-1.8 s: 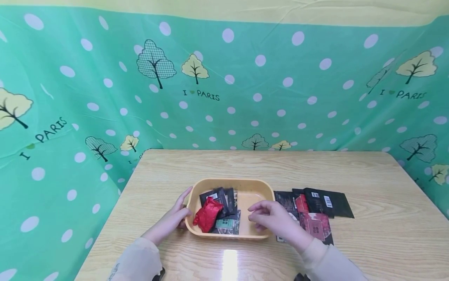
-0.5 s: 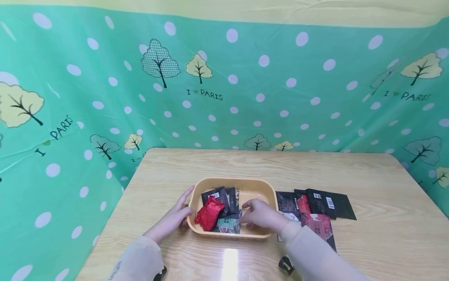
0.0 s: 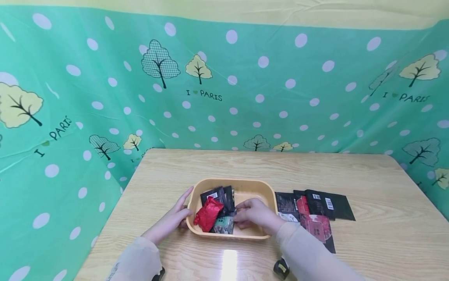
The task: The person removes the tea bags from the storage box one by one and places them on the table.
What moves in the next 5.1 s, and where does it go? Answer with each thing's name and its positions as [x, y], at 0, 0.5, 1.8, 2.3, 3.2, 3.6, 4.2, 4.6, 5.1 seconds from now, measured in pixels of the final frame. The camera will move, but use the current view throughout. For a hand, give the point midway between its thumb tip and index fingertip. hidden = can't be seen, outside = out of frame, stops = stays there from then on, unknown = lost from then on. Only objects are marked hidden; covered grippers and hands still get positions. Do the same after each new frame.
black tea bag with green label: [223, 224] [221, 225] [237, 213] [238, 214] [249, 210] [253, 207] [263, 206] [278, 204] [296, 206]
right hand: [233, 216] [227, 218] [241, 203] [243, 204] [255, 203] [262, 200] [277, 200] [291, 200] [310, 204]

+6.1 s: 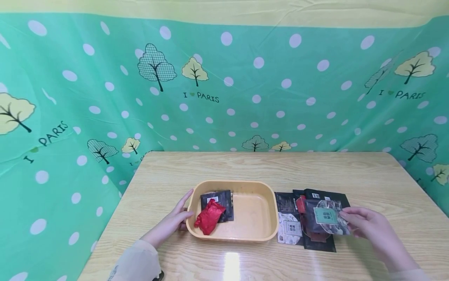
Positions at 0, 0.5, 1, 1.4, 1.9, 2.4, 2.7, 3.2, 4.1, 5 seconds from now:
black tea bag with green label: [326, 216] [336, 224] [339, 228] [341, 230] stops
right hand: [340, 215] [352, 221] unknown

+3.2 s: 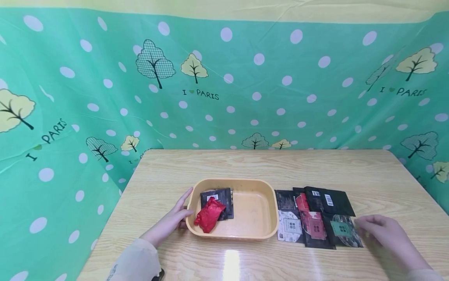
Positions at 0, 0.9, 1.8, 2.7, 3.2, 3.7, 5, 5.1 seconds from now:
right hand: [358, 222] [338, 213] [311, 210] [283, 205] [267, 210] [254, 214] [234, 213] [233, 213]

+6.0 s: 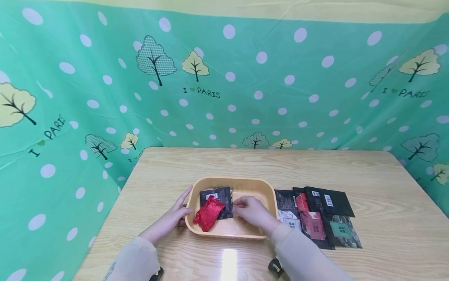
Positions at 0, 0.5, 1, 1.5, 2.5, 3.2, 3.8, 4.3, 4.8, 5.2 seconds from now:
black tea bag with pale pink floral label: [227, 201] [226, 203] [224, 204] [222, 203] [222, 202] [223, 196] [222, 192] [224, 190] [227, 188] [234, 189]
right hand: [230, 210] [226, 209] [223, 211] [218, 213] [220, 210] [225, 202] [229, 195] [231, 193] [237, 191] [245, 191]

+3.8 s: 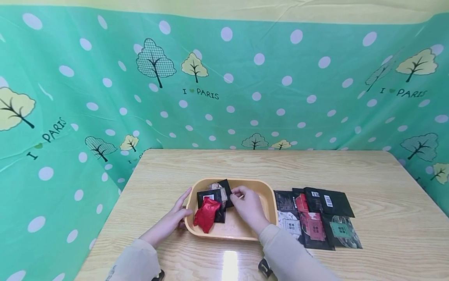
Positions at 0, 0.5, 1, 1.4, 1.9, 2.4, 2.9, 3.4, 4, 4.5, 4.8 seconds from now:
black tea bag with pale pink floral label: [222, 193] [224, 191] [227, 189] [233, 189] [241, 189] [248, 192] [260, 191] [274, 193] [293, 195] [312, 196] [324, 197]
right hand: [228, 196] [231, 193] [236, 191] [244, 191] [254, 194] [262, 196] [274, 195] [288, 197] [308, 199] [325, 201] [339, 203]

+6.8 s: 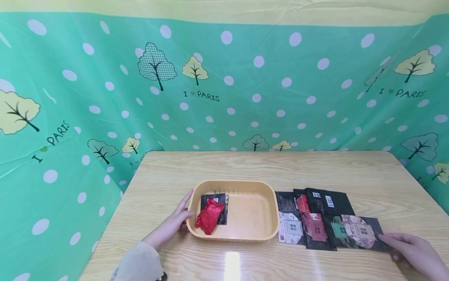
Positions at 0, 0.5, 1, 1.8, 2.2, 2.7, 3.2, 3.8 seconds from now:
right hand: [385, 242] [387, 245] [387, 236] [367, 213] [347, 211] [326, 210] [304, 211] [292, 212]

